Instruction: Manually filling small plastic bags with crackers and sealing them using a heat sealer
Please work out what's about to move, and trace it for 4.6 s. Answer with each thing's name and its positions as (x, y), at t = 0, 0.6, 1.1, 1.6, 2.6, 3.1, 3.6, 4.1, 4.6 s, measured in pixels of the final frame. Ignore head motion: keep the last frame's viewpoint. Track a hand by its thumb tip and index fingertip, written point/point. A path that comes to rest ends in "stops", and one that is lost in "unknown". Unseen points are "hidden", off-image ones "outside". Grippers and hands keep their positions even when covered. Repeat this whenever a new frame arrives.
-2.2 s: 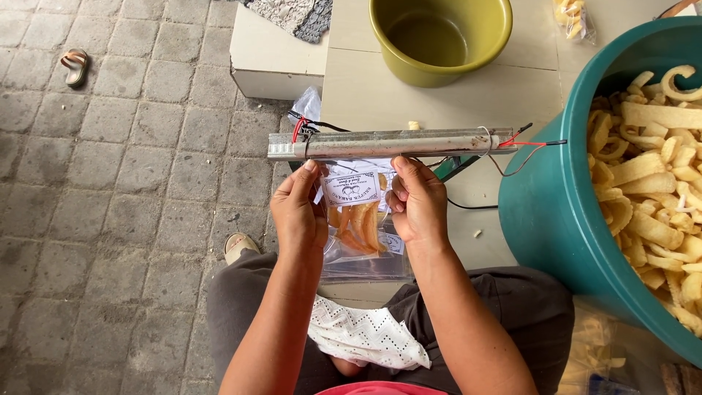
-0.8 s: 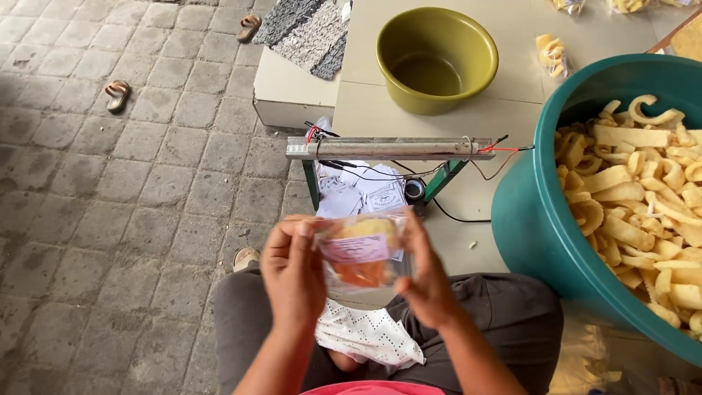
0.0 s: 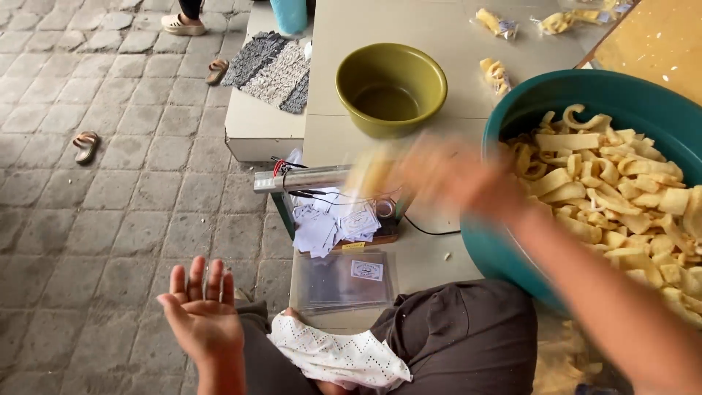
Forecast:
small clear plastic bag: (342, 281) (342, 281) (349, 274) (362, 287) (369, 330) (390, 336) (369, 329) (361, 324) (363, 311)
handful of curved yellow crackers: hidden hidden hidden hidden hidden hidden hidden (531, 155) (575, 159)
left hand: (162, 297)/(185, 267) (353, 299)/(343, 286) (346, 283)/(341, 287) (360, 296)/(354, 298) (362, 292)/(373, 297) (388, 340)/(383, 343) (357, 322)/(351, 322) (343, 324)/(337, 320) (348, 303)/(348, 297)
right hand: (439, 183)/(436, 174) (404, 280)/(401, 259) (438, 293)/(436, 276) (425, 299)/(430, 265) (393, 321)/(414, 270) (398, 317)/(404, 328) (542, 213)/(515, 167) (541, 180)/(526, 168) (605, 176)/(612, 135)

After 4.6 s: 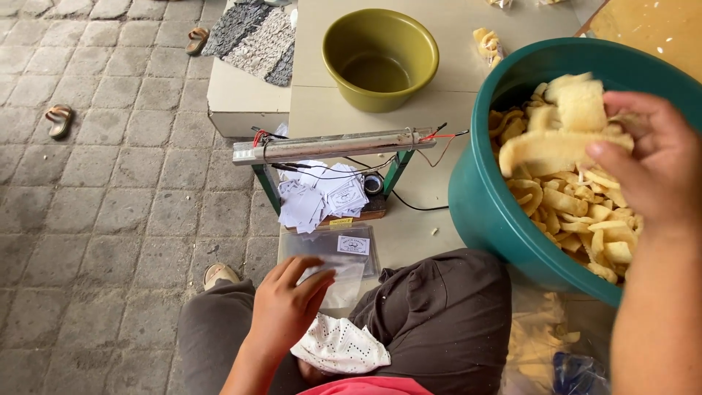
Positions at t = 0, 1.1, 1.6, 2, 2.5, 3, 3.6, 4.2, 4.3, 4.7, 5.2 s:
small clear plastic bag: (338, 281) (357, 267) (347, 266) (351, 264) (354, 267) (344, 260) (338, 253) (343, 269) (344, 271) (347, 275) (337, 268)
handful of curved yellow crackers: (565, 132) (387, 262) (385, 275) (372, 230) (351, 245) (349, 273) (358, 258) (353, 285) (353, 286) (358, 286) (362, 305)
left hand: (332, 279)/(332, 273) (353, 275)/(351, 277) (344, 270)/(344, 272) (347, 268)/(344, 272) (354, 284)/(359, 282) (340, 270)/(345, 265) (344, 270)/(348, 265) (342, 292)/(350, 289) (343, 296)/(350, 294) (341, 293)/(348, 291) (344, 282)/(347, 288)
right hand: (594, 148)/(604, 106) (411, 241)/(384, 223) (408, 258)/(377, 233) (402, 214)/(392, 203) (362, 230)/(352, 224) (374, 272)/(356, 260) (385, 253)/(379, 264) (377, 294)/(379, 294) (374, 298)/(376, 293) (389, 294)/(386, 288) (376, 290)/(379, 293)

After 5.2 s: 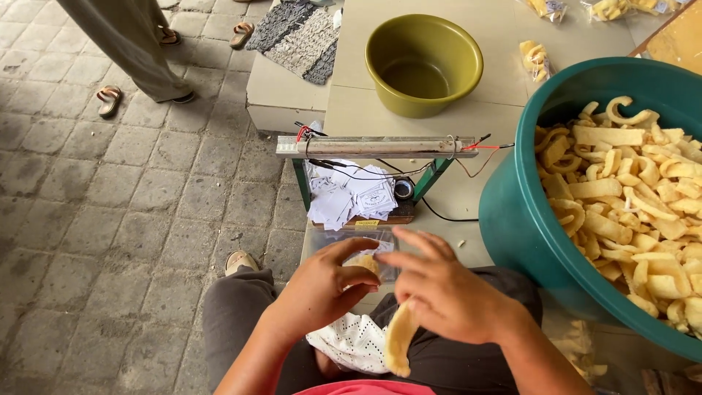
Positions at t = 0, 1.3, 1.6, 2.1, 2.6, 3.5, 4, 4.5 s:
small clear plastic bag: (367, 270) (375, 330) (369, 304) (362, 296) (369, 291) (368, 316) (367, 296) (383, 301)
handful of curved yellow crackers: (389, 309) (375, 318) (373, 292) (360, 299) (371, 292) (370, 309) (367, 292) (373, 312)
long curved yellow cracker: hidden hidden hidden hidden hidden hidden (575, 196) (396, 279)
left hand: (372, 285)/(375, 290) (374, 364)/(378, 332) (369, 324)/(367, 287) (362, 319)/(359, 275) (381, 329)/(364, 274) (366, 338)/(369, 273) (365, 322)/(369, 267) (371, 327)/(367, 265)
right hand: (405, 296)/(407, 299) (398, 280)/(396, 267) (403, 259)/(402, 260) (387, 279)/(394, 280) (392, 261)/(401, 250) (594, 211)/(592, 195) (576, 199)/(600, 183) (402, 258)/(409, 258)

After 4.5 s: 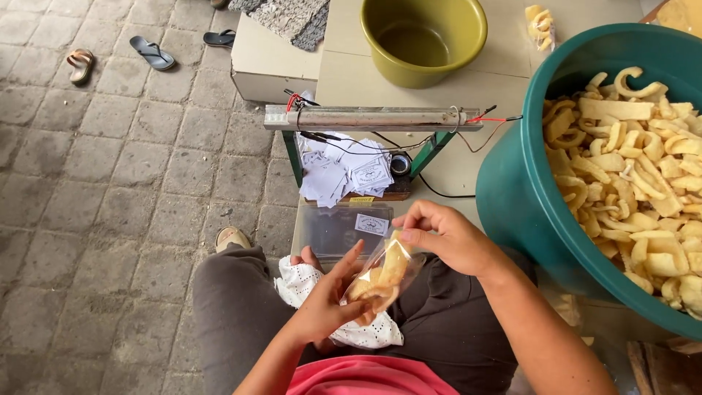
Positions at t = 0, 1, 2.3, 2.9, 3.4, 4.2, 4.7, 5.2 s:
small clear plastic bag: (381, 280) (308, 319) (351, 267) (355, 280) (366, 279) (356, 276) (356, 295) (360, 270)
white printed paper label: (372, 225) (364, 226) (369, 275) (361, 279) (369, 287) (359, 270) (363, 279) (355, 283)
handful of curved yellow crackers: (371, 291) (315, 326) (342, 273) (350, 287) (349, 292) (348, 299) (349, 317) (358, 308)
long curved yellow cracker: (395, 258) (293, 298) (360, 251) (364, 258) (366, 272) (356, 259) (363, 280) (355, 262)
left hand: (368, 306)/(364, 243) (306, 360)/(314, 287) (363, 295)/(347, 235) (365, 302)/(369, 250) (367, 302)/(371, 249) (364, 290)/(357, 242) (348, 275)/(349, 239) (347, 267)/(360, 247)
right hand: (402, 236)/(409, 236) (366, 239)/(369, 220) (368, 269)/(367, 273) (372, 278)/(375, 271) (376, 264)/(366, 256) (372, 279)/(374, 251) (365, 258)/(373, 257) (379, 244)/(372, 242)

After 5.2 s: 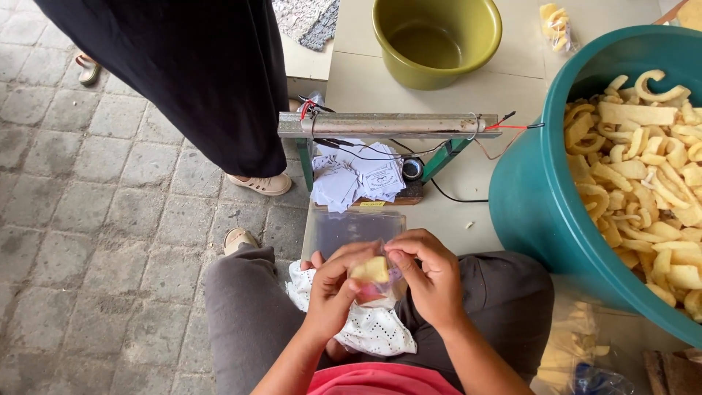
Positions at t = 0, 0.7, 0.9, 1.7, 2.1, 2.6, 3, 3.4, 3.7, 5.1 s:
small clear plastic bag: (375, 279) (383, 282) (381, 278) (381, 270) (390, 281) (394, 287) (381, 271) (376, 277) (371, 279) (389, 283)
white printed paper label: (372, 293) (381, 285) (379, 280) (397, 273) hidden hidden hidden hidden hidden (392, 285)
handful of curved yellow crackers: (373, 316) (388, 302) (384, 297) hidden hidden hidden hidden hidden hidden (381, 308)
long curved yellow cracker: (371, 270) (380, 262) (379, 257) (379, 262) (391, 281) (396, 287) (372, 264) (373, 275) (370, 275) (393, 263)
left hand: (363, 275)/(375, 254) (366, 257)/(367, 262) (365, 254)/(368, 254) (374, 268)/(383, 250) (381, 282)/(398, 273) (388, 288)/(402, 279) (360, 270)/(374, 245) (361, 266)/(364, 261) (364, 275)/(347, 242) (364, 251)/(365, 239)
right hand: (395, 252)/(387, 250) (399, 253)/(389, 251) (391, 260)/(388, 248) (371, 279)/(371, 262) (371, 282)/(369, 280) (375, 285)/(377, 282) (392, 283)/(395, 242) (410, 293)/(391, 262) (398, 277)/(395, 277) (436, 248)/(426, 249)

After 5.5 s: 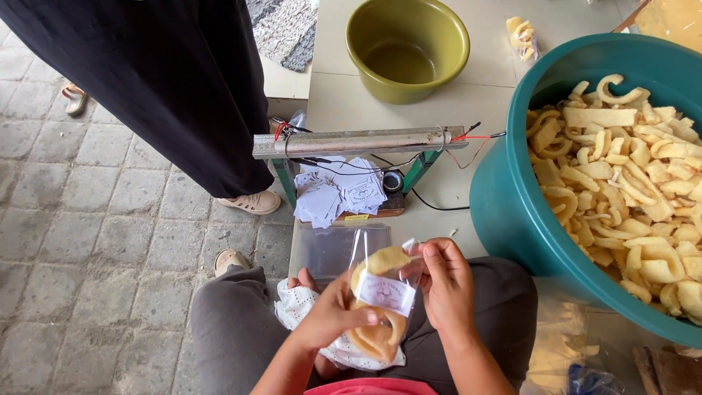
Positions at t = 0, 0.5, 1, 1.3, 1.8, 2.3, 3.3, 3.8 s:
small clear plastic bag: (382, 298) (368, 279) (367, 287) (382, 295) (394, 306) (377, 301) (361, 257) (335, 204)
white printed paper label: (385, 292) (390, 276) (384, 273) (393, 294) (389, 318) (393, 316) (365, 268) (335, 197)
handful of curved yellow crackers: (375, 335) (349, 263) (334, 259) (375, 289) (394, 300) (375, 299) (358, 262) (336, 218)
long curved yellow cracker: (384, 264) (373, 295) (388, 308) (444, 278) hidden hidden hidden hidden
left hand: (377, 312)/(379, 267) (355, 283)/(370, 257) (353, 302)/(331, 275) (387, 309)/(365, 248) (369, 333)/(370, 282) (350, 309)/(353, 308) (339, 247)/(339, 249) (303, 166)/(303, 169)
right hand: (427, 249)/(421, 251) (417, 277)/(397, 267) (420, 294)/(413, 298) (496, 264)/(483, 264) (416, 303)/(420, 300) (415, 303)/(411, 304) (389, 233)/(393, 240) (368, 159)/(369, 168)

